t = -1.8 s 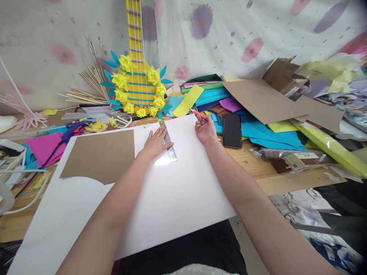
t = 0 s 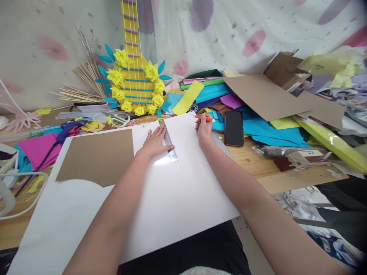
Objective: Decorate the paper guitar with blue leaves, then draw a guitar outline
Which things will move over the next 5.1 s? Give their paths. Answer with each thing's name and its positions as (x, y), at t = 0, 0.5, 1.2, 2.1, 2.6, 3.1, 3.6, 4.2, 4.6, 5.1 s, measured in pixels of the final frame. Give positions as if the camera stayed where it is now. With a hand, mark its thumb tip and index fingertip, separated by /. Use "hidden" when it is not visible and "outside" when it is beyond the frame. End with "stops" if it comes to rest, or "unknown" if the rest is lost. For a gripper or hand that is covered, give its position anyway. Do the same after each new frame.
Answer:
orange marker pen: (204, 118) (205, 118) (202, 119) (213, 117) (210, 117) (208, 117) (190, 120) (173, 118) stops
right hand: (205, 111)/(202, 117) (206, 110)/(200, 117) (202, 110)/(198, 119) (215, 111)/(211, 116) (211, 110)/(208, 116) (208, 110)/(204, 115) (185, 117)/(183, 119) (170, 117)/(169, 117) stops

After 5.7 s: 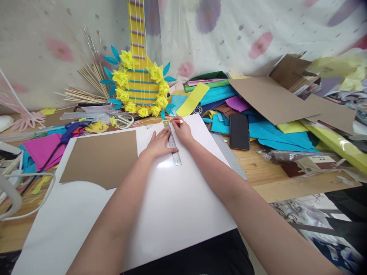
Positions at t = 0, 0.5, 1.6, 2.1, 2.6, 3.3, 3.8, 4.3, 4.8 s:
orange marker pen: (176, 121) (176, 122) (178, 125) (182, 132) (187, 141) (192, 145) (191, 149) (183, 131) (176, 111)
right hand: (173, 121)/(172, 121) (173, 121)/(171, 120) (174, 125)/(173, 124) (179, 134)/(178, 134) (186, 142)/(183, 145) (189, 145)/(189, 150) (188, 147)/(188, 152) (181, 131)/(182, 135) (175, 109)/(173, 115)

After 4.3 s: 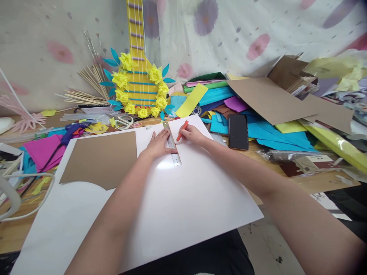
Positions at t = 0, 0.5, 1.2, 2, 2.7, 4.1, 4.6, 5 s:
metal ruler: (172, 144) (172, 144) (172, 144) (172, 144) (170, 143) (160, 144) (164, 134) (190, 135)
orange marker pen: (182, 132) (176, 112) (202, 123) (209, 121) (207, 120) (206, 121) (205, 122) (198, 123)
right hand: (180, 132)/(181, 136) (174, 110)/(172, 116) (199, 119)/(198, 123) (206, 115)/(205, 119) (206, 115)/(205, 118) (201, 118)/(199, 120) (199, 118)/(198, 119) (189, 128)/(195, 119)

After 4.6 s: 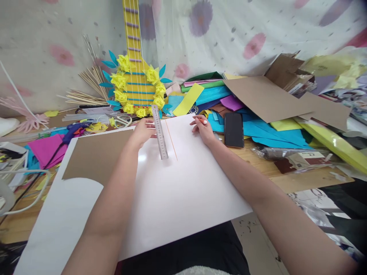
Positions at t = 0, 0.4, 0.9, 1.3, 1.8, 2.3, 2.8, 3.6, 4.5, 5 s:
metal ruler: (160, 133) (186, 134) (186, 136) (190, 131) (191, 115) (187, 134) (187, 136) stops
orange marker pen: (200, 121) (193, 122) (189, 125) (195, 118) (199, 107) (190, 125) (188, 131) stops
left hand: (159, 132)/(154, 123) (184, 133)/(179, 126) (179, 141)/(181, 143) (168, 133)/(168, 132) (157, 135)/(162, 128) (157, 137)/(162, 132) (157, 137)/(163, 134) (158, 137)/(164, 134) (159, 139)/(163, 124) (176, 145)/(186, 144)
right hand: (194, 117)/(194, 118) (185, 126)/(191, 118) (186, 129)/(186, 122) (189, 121)/(191, 114) (188, 114)/(194, 109) (186, 132)/(185, 126) (188, 138)/(183, 132) (186, 138)/(180, 133) stops

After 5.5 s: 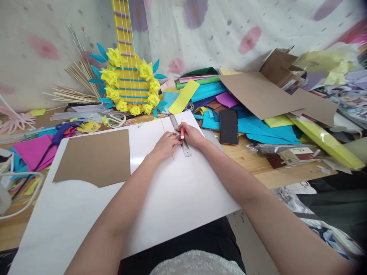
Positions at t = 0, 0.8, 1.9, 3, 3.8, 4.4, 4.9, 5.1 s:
left hand: (175, 143)/(184, 145) (173, 144)/(184, 145) (183, 151)/(184, 143) (187, 153)/(184, 144) (190, 156)/(184, 145) (189, 156)/(184, 145) (189, 155)/(184, 145) (180, 143)/(185, 143)

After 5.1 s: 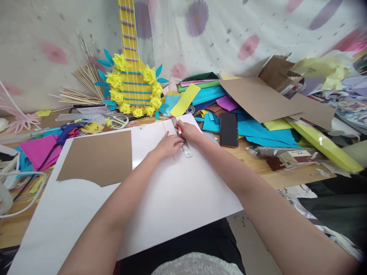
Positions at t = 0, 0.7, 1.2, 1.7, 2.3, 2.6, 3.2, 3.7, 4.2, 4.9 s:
orange marker pen: (179, 128) (179, 125) (179, 123) (182, 134) (182, 140) (182, 140) (181, 139) (177, 128) (171, 112) (185, 111)
left hand: (182, 145)/(186, 144) (199, 153)/(197, 145) (201, 151)/(195, 141) (205, 153)/(198, 141) (204, 153)/(198, 141) (204, 153)/(199, 141) (204, 153)/(198, 140) (204, 152)/(195, 140) stops
right hand: (180, 132)/(176, 127) (180, 129)/(176, 125) (178, 128)/(176, 124) (178, 136)/(181, 140) (180, 148)/(183, 146) (181, 149)/(183, 147) (179, 147)/(182, 145) (174, 135)/(178, 134) (168, 118)/(171, 118) (177, 113)/(180, 116)

